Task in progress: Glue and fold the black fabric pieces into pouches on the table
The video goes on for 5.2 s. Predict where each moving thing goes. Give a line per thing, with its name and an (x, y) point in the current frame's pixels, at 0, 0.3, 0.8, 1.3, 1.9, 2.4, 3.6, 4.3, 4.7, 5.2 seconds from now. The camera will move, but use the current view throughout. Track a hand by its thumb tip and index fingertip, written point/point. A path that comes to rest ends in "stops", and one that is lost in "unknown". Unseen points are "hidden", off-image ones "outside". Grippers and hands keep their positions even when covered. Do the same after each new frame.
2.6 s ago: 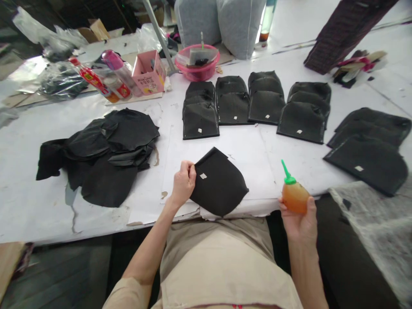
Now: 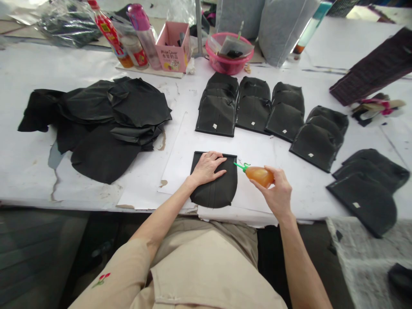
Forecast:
amber glue bottle with green nozzle: (259, 176) (260, 180) (262, 189) (263, 200) (262, 210) (262, 212) (262, 224) (261, 227) (261, 222) (289, 229)
left hand: (225, 170)/(226, 160) (225, 171)/(226, 160) (224, 170)/(226, 160) (224, 170)/(226, 160) (224, 170)/(225, 160) (225, 199)/(228, 193) (222, 196)/(227, 194) (221, 196)/(225, 198) (222, 196)/(225, 197) (233, 190)/(235, 187)
right hand: (252, 179)/(263, 168) (253, 183)/(265, 172) (254, 192)/(267, 180) (256, 204)/(270, 192) (256, 214)/(271, 202) (255, 216)/(269, 205) (255, 229)/(270, 216) (255, 234)/(268, 219) (257, 230)/(267, 215) (290, 233)/(293, 220)

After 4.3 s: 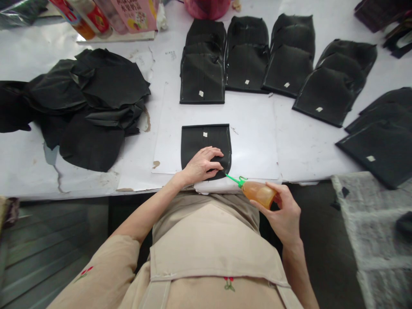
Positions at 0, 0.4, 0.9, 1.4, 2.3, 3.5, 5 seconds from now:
amber glue bottle with green nozzle: (257, 193) (258, 189) (288, 191) (266, 188) (264, 190) (252, 196) (238, 198)
black fabric pouch piece with white sticker: (206, 152) (206, 152) (210, 150) (210, 150) (210, 150) (212, 147) (212, 146)
left hand: (217, 169)/(221, 171) (217, 169)/(221, 169) (229, 161)/(230, 158) (231, 160)/(232, 158) (231, 160)/(231, 157) (221, 167)/(224, 163) (218, 164)/(224, 161)
right hand: (252, 200)/(266, 185) (253, 196)/(265, 180) (288, 195)/(293, 182) (257, 193)/(277, 183) (256, 194)/(276, 185) (245, 201)/(261, 188) (232, 204)/(246, 190)

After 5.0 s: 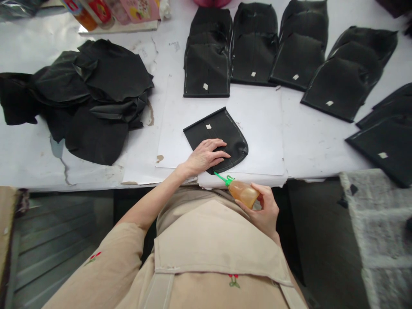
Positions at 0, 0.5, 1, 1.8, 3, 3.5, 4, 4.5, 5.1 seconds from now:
amber glue bottle with green nozzle: (243, 193) (266, 195) (285, 199) (273, 198) (251, 199) (239, 197) (226, 195) (244, 193) (344, 166)
black fabric pouch piece with white sticker: (216, 141) (216, 141) (221, 148) (222, 149) (222, 149) (222, 149) (223, 149) (224, 151) (228, 157)
left hand: (222, 159)/(228, 156) (226, 157)/(230, 155) (240, 157)/(239, 147) (240, 161)/(239, 145) (241, 160)/(239, 144) (204, 147)/(203, 142) (197, 151)/(193, 153) (196, 150)/(192, 155) (207, 151)/(208, 144)
right hand: (237, 200)/(251, 185) (276, 196)/(267, 185) (280, 201)/(299, 193) (262, 202)/(285, 195) (242, 205)/(262, 194) (230, 205)/(249, 190) (219, 203)/(233, 186) (251, 191)/(244, 181) (371, 169)/(349, 155)

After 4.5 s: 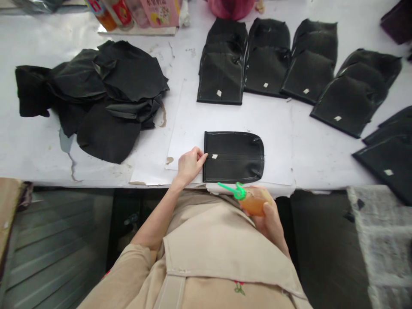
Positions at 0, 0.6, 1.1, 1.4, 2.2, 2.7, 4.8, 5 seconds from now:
amber glue bottle with green nozzle: (255, 201) (355, 181) (344, 174) (340, 172) (339, 172) (336, 171) hidden (326, 163)
black fabric pouch piece with white sticker: (234, 157) (238, 163) (258, 132) (282, 78) (276, 83) (274, 89) (269, 89) (269, 89)
black fabric pouch piece with white sticker: (136, 70) (136, 70) (136, 70) (136, 70) (136, 70) (136, 70) (203, 163) (212, 172)
left hand: (206, 155)/(201, 159) (220, 157)/(219, 150) (245, 129)/(247, 112) (272, 86)/(273, 75) (271, 98)/(268, 92) (271, 105)/(266, 99) (217, 157)/(217, 159) (230, 161)/(229, 161)
right hand: (264, 200)/(254, 188) (383, 186)/(359, 170) (373, 179)/(349, 165) (366, 176)/(342, 164) (365, 175)/(340, 163) (358, 174)/(336, 163) unknown

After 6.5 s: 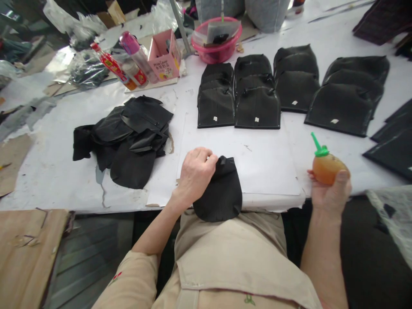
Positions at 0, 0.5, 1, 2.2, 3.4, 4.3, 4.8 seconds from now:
amber glue bottle with green nozzle: (329, 169) (328, 169) (328, 169) (328, 170) (314, 173) (276, 158) (273, 154)
black fabric pouch piece with white sticker: (218, 188) (217, 176) (217, 177) (218, 177) (227, 175) (226, 169) (226, 169)
left hand: (213, 163)/(215, 165) (212, 135)/(214, 130) (219, 182)/(221, 176) (218, 158)/(218, 162) (239, 166)/(238, 154) (250, 187)/(244, 158) (251, 187)/(244, 158)
right hand: (346, 173)/(335, 164) (345, 172)/(334, 165) (346, 172)/(334, 165) (343, 170)/(335, 166) (320, 171)/(321, 168) (270, 162)/(285, 151) (265, 158)/(278, 145)

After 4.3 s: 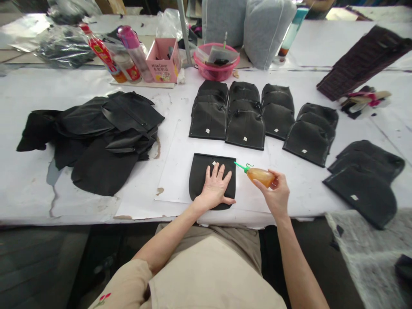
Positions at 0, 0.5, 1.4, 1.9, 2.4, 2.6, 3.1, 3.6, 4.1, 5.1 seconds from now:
amber glue bottle with green nozzle: (260, 177) (258, 173) (259, 178) (260, 188) (261, 197) (262, 202) (261, 207) (262, 217) (261, 225) (261, 227)
right hand: (255, 180)/(268, 171) (251, 176)/(262, 165) (251, 181)/(263, 170) (252, 190)/(265, 178) (254, 201)/(267, 188) (254, 206)/(267, 193) (254, 211)/(267, 199) (255, 220)/(269, 207) (255, 230)/(268, 216) (256, 232)/(267, 217)

